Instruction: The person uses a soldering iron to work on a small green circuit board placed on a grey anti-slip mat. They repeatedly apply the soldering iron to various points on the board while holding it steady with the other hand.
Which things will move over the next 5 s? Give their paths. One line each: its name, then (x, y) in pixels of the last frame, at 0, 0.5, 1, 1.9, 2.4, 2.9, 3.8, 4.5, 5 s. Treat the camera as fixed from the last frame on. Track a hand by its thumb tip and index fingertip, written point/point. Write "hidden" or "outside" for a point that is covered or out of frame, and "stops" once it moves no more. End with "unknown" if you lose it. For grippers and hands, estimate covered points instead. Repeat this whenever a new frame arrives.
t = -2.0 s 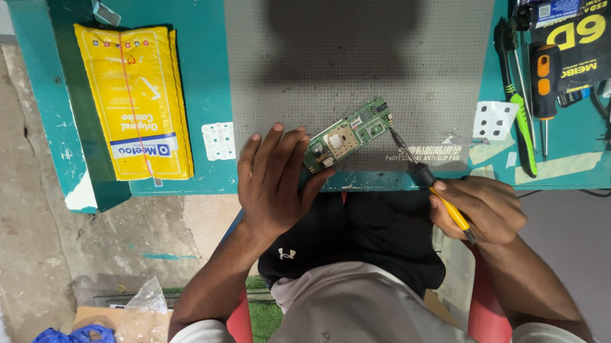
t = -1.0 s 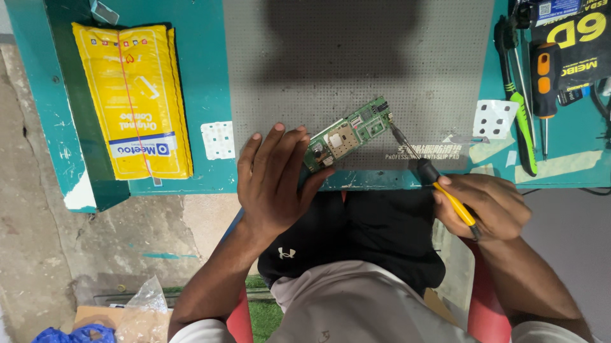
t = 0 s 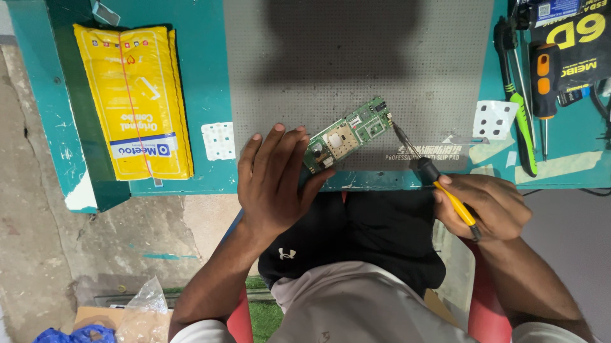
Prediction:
yellow-handled soldering iron: (435, 181) (430, 179) (427, 178) (434, 178) (433, 175) (434, 175) (437, 178) (416, 206) (441, 183)
left hand: (333, 171)/(302, 139) (333, 171)/(302, 138) (333, 172)/(303, 140) (334, 171)/(304, 140) (334, 173)/(303, 141) (334, 172)/(302, 140) (335, 189)/(305, 148) outside outside
right hand: (436, 185)/(451, 180) (428, 186)/(443, 176) (423, 185)/(438, 176) (434, 183)/(449, 179) (432, 183)/(447, 174) (431, 182)/(446, 173) (438, 185)/(450, 176) (421, 212)/(426, 203) (443, 186)/(454, 183)

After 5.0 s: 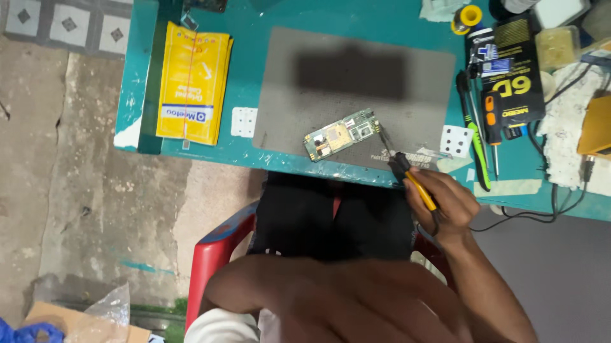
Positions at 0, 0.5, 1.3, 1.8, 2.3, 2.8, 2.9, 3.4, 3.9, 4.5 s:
left hand: outside/(423, 301) outside/(452, 320) outside unknown

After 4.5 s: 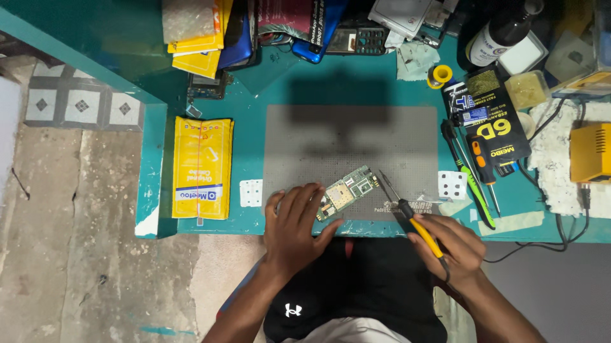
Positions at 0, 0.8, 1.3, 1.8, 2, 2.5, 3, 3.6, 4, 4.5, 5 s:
yellow-handled soldering iron: (411, 219) (414, 236) (413, 236) (417, 238) (418, 240) (417, 241) stops
left hand: (342, 223)/(322, 191) (333, 224)/(319, 196) (336, 225)/(322, 199) (331, 222)/(323, 204) (329, 222)/(323, 206) (330, 223)/(325, 208) (327, 224)/(326, 208) (322, 224)/(326, 209) (324, 225)/(327, 207) (323, 222)/(326, 203) (319, 220)/(326, 201)
right hand: (412, 231)/(421, 214) (414, 241)/(424, 232) (413, 241)/(423, 233) (417, 241)/(426, 235) (418, 242)/(427, 236) (419, 243)/(427, 237) (419, 244)/(427, 238) (417, 244)/(425, 238) stops

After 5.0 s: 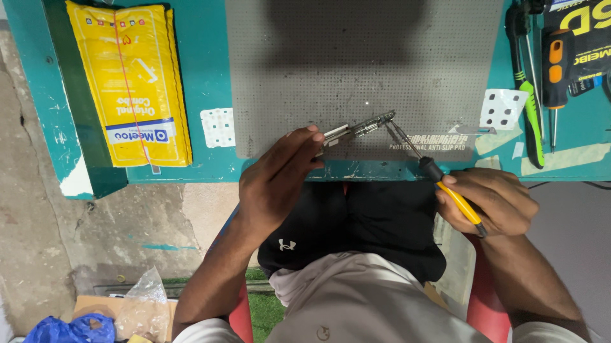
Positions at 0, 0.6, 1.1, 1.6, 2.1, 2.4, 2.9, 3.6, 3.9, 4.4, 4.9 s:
left hand: (312, 158)/(320, 137) (312, 159)/(318, 135) (318, 162)/(318, 135) (320, 163)/(318, 135) (321, 164)/(315, 133) (323, 165)/(315, 131) (325, 168)/(314, 128) (329, 167)/(317, 129) (330, 167)/(322, 133) (332, 172)/(323, 141) (334, 174)/(324, 142)
right hand: (438, 185)/(451, 178) (438, 184)/(450, 180) (432, 182)/(446, 178) (430, 182)/(443, 177) (427, 182)/(440, 177) (428, 182)/(441, 178) (427, 180)/(439, 175) (435, 181)/(446, 177) stops

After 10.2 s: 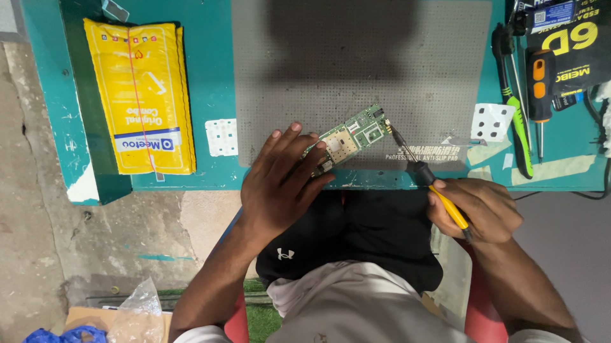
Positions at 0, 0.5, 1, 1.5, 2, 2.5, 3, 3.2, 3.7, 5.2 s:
left hand: (331, 178)/(321, 149) (331, 178)/(320, 149) (331, 178)/(322, 152) (331, 179)/(323, 152) (332, 179)/(324, 153) (332, 179)/(324, 153) (332, 179)/(324, 154) (334, 185)/(325, 156) (338, 193)/(326, 157) (338, 194)/(326, 158)
right hand: (433, 186)/(442, 182) (432, 187)/(442, 183) (425, 188)/(436, 182) (425, 190)/(437, 185) (426, 191)/(437, 185) (427, 191)/(438, 185) (426, 191)/(436, 186) (425, 191)/(435, 188) (423, 192)/(434, 187) (415, 192)/(424, 192)

